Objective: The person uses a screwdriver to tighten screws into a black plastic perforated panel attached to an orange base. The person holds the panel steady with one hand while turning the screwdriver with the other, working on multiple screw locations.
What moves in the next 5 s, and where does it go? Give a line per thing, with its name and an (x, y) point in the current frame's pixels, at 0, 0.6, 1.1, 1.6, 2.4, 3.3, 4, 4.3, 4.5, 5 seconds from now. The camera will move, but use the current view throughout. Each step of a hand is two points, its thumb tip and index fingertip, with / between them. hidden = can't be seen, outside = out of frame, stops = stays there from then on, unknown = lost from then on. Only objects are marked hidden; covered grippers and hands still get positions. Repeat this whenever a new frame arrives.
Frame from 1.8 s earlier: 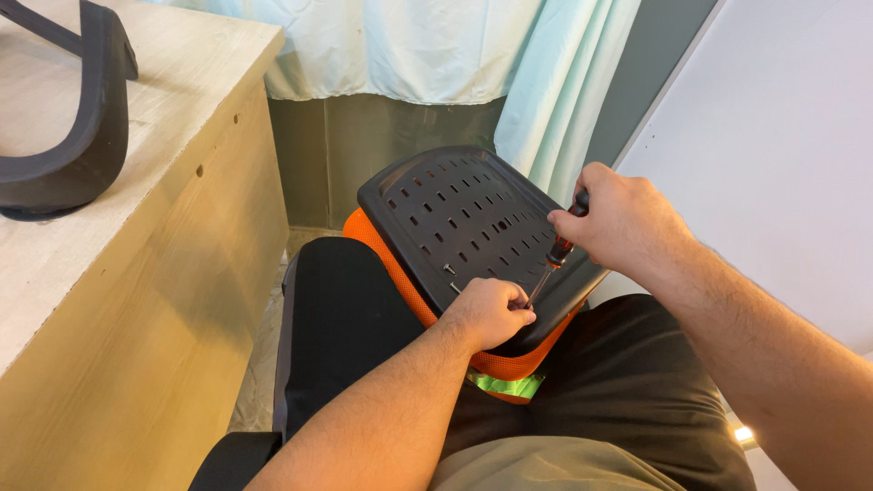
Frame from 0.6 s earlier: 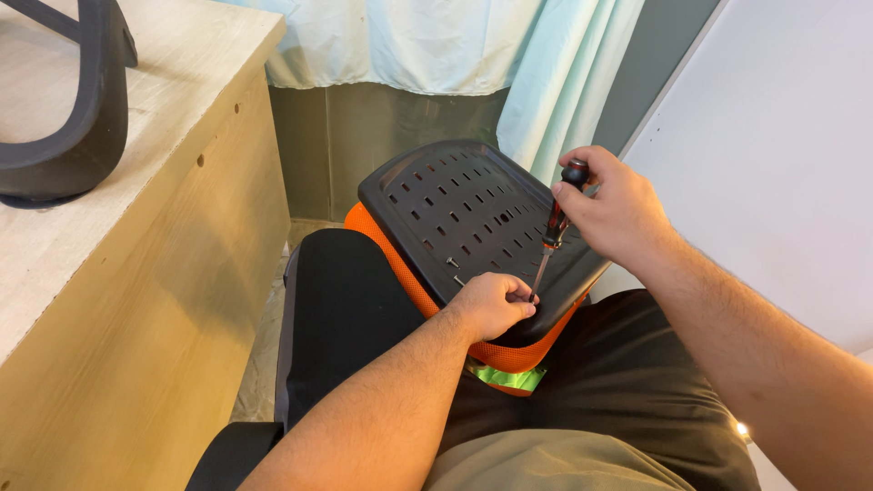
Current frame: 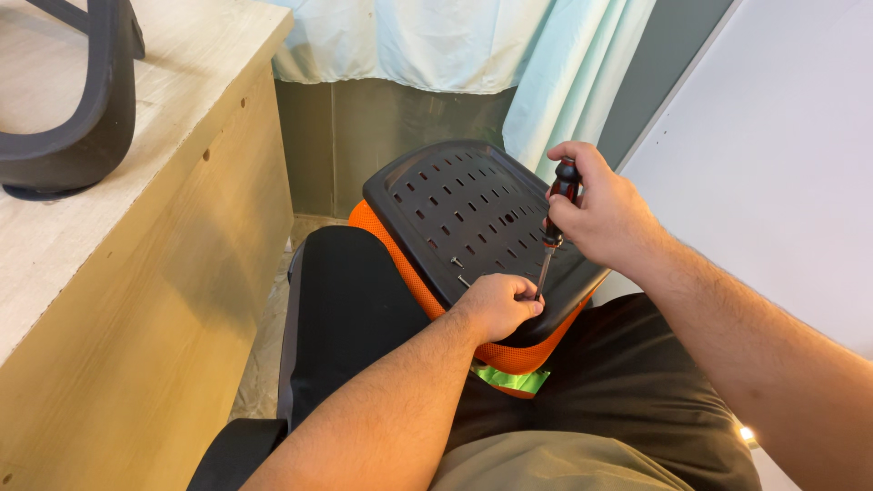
left hand: (540, 308)/(539, 305) (537, 306)/(534, 299) (540, 308)/(529, 302) (546, 308)/(533, 296) (539, 307)/(534, 301) (540, 307)/(527, 295) (547, 310)/(518, 310) (533, 301)/(515, 294) (532, 309)/(523, 306) (539, 301)/(515, 300)
right hand: (555, 199)/(557, 162) (580, 196)/(584, 155) (572, 199)/(568, 157) (568, 204)/(551, 163) (566, 186)/(560, 150) (564, 186)/(565, 154) (568, 190)/(561, 161) stops

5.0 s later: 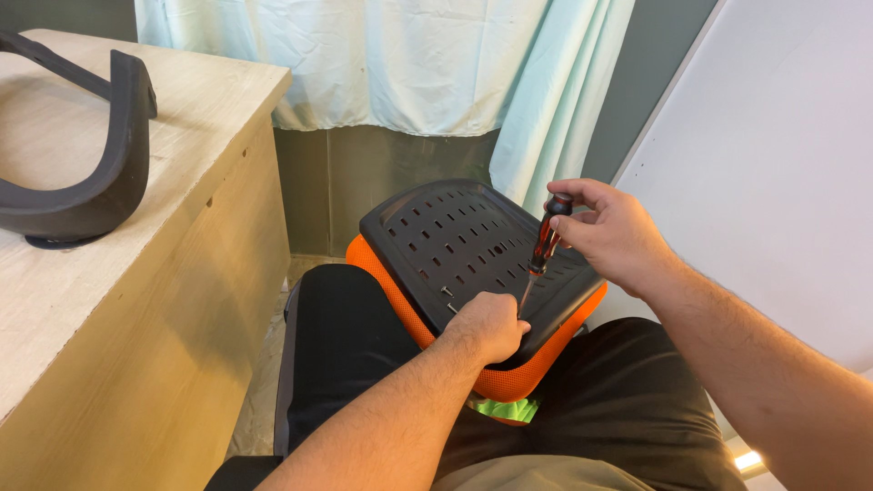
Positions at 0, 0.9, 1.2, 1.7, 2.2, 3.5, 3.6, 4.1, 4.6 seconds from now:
red and black screwdriver: (543, 248) (550, 247) (553, 247) (554, 252) (546, 276) (529, 272) (537, 274) (543, 274) (558, 267)
black perforated plastic panel: (473, 261) (476, 255) (477, 256) (473, 260) (474, 259) (479, 251) (481, 255) (499, 248) (492, 238)
orange swivel chair base: (460, 331) (460, 331) (460, 331) (460, 331) (460, 331) (491, 328) (494, 331) (514, 322) (509, 310)
small metal screw: (518, 317) (520, 315) (511, 319) (495, 326) (496, 330) hidden hidden hidden hidden
left hand: (530, 325)/(507, 325) (523, 328)/(520, 325) (533, 330)/(511, 326) (493, 329)/(490, 322) (489, 333)/(491, 324) (528, 306)/(510, 291) (524, 312)/(509, 299) (481, 295)/(475, 273) (507, 280)/(491, 276)
right hand: (553, 219)/(547, 189) (574, 212)/(569, 185) (578, 211)/(574, 185) (570, 231)/(566, 204) (566, 262)/(563, 239) (545, 268)/(549, 255) (560, 265)/(566, 254) (555, 284)/(558, 267) (578, 267)/(592, 263)

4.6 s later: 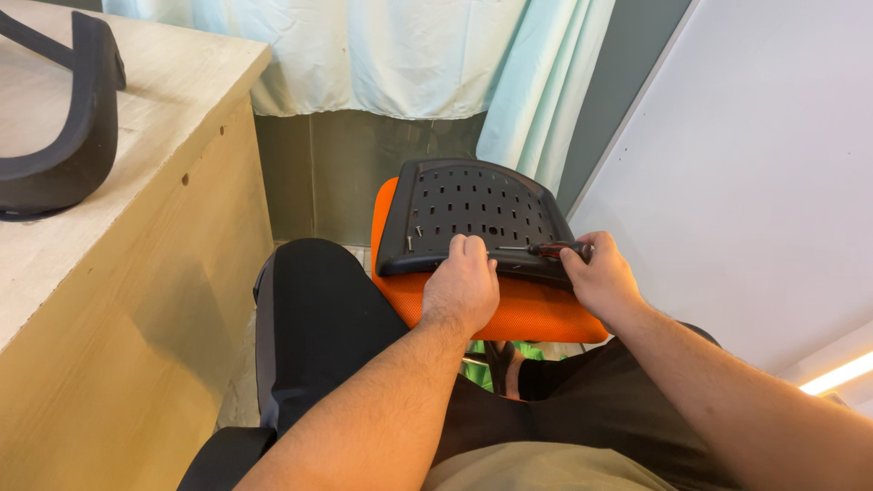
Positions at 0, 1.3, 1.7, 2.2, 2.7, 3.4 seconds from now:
red and black screwdriver: (543, 250) (502, 231) stops
black perforated plastic panel: (477, 220) (502, 209) stops
orange swivel chair base: (494, 295) (473, 275) (473, 276) (471, 273) (467, 277) (467, 279)
small metal screw: hidden (529, 249) (524, 254) (529, 264) (532, 272) hidden
left hand: (493, 263)/(477, 259) (528, 260)/(528, 235) (522, 260)/(521, 232) (513, 252)/(506, 259) (536, 291)/(517, 283) (516, 276)/(493, 293)
right hand: (566, 250)/(581, 246) (538, 239)/(530, 234) (533, 248)/(525, 253) (522, 253)/(509, 265) (542, 270)/(533, 276) (521, 291)/(508, 295)

